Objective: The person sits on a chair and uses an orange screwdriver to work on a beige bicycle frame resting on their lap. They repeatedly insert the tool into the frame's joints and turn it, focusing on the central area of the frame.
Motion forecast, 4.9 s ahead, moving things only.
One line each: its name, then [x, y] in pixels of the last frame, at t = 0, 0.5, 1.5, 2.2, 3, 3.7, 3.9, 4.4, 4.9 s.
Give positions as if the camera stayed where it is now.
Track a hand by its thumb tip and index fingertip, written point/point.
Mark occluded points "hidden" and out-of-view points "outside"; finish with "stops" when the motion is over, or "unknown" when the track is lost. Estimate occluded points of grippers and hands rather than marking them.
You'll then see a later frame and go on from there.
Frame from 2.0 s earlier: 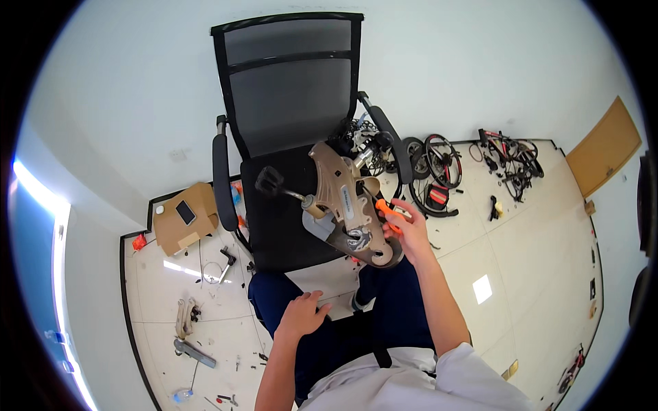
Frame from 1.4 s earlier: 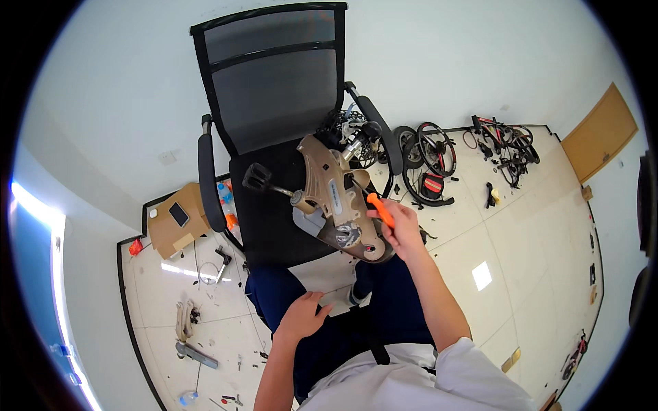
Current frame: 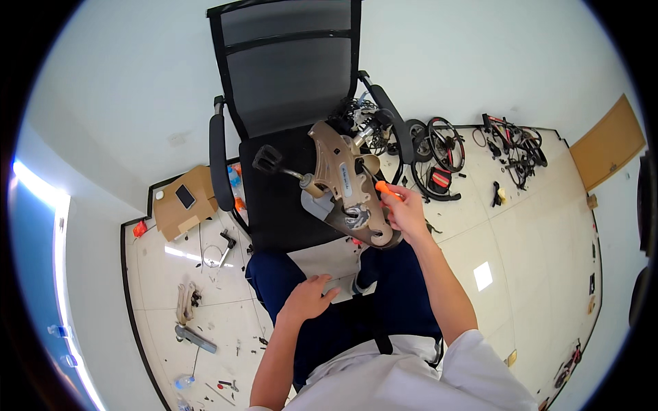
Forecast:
orange-handled screwdriver: [382, 188] [346, 215] [346, 209] [342, 208] [383, 195] [384, 193] [384, 194] [377, 183] [383, 189]
right hand: [384, 196]/[383, 188] [346, 225]/[350, 212] [346, 219]/[351, 209] [340, 213]/[342, 210] [385, 207]/[388, 192] [385, 206]/[389, 192] [384, 206]/[389, 192] [385, 206]/[385, 189] [385, 201]/[387, 186]

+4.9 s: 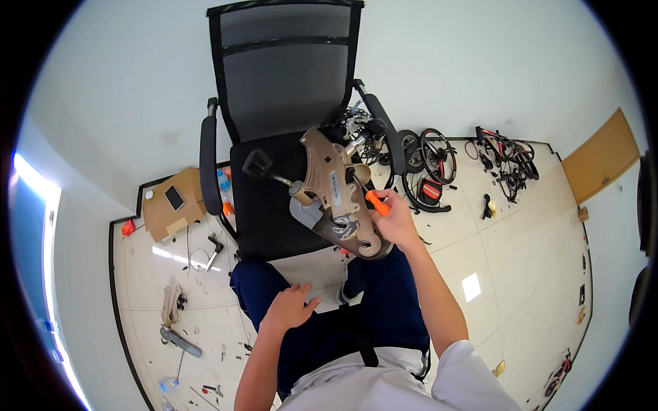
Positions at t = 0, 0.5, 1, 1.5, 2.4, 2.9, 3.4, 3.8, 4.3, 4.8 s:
orange-handled screwdriver: [372, 198] [366, 199] [367, 202] [365, 199] [375, 197] [361, 233] [339, 220] [339, 219] [342, 217] [326, 219]
right hand: [374, 210]/[376, 195] [371, 204]/[368, 201] [366, 203]/[366, 202] [363, 205]/[369, 192] [376, 212]/[382, 208] [362, 242]/[365, 239] [339, 228]/[344, 218] [337, 227]/[344, 217] [342, 225]/[346, 221] [329, 210]/[312, 212]

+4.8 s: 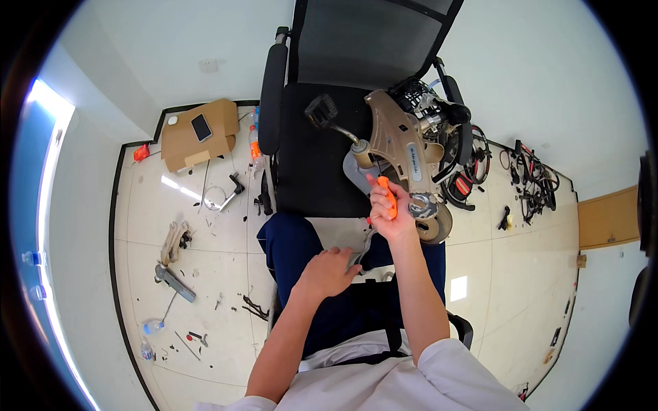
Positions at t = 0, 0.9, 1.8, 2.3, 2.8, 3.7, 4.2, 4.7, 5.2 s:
orange-handled screwdriver: [385, 188] [378, 196] [371, 198] [363, 196] [373, 194] [367, 199] [351, 199] [346, 198] [356, 200]
beige bicycle frame: [406, 152] [406, 152] [406, 152] [406, 152] [419, 153] [386, 147] [380, 150] [381, 150] [387, 150]
left hand: [358, 269]/[348, 253] [357, 269]/[347, 253] [373, 215]/[359, 204] [350, 199]/[372, 216] [368, 206]/[373, 218] [359, 166]/[352, 170] [350, 163]/[352, 166] [354, 165]/[349, 165] [357, 164]/[354, 169]
right hand: [389, 180]/[371, 176] [382, 186]/[371, 185] [358, 179]/[357, 175] [371, 190]/[366, 193] [377, 198]/[369, 204] [351, 217]/[371, 199] [355, 229]/[371, 208] [351, 218]/[344, 215] [363, 219]/[360, 209]

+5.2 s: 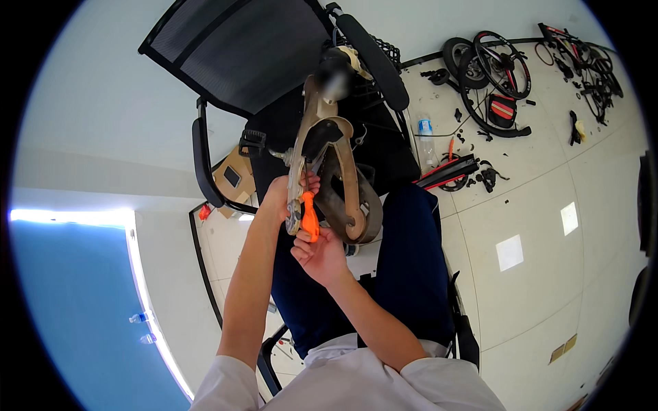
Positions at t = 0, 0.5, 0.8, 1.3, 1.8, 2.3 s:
right hand: [315, 226]/[299, 221] [320, 229]/[302, 231] [297, 228]/[293, 229] [301, 233]/[299, 231] [318, 222]/[299, 217] [299, 223]/[301, 224]

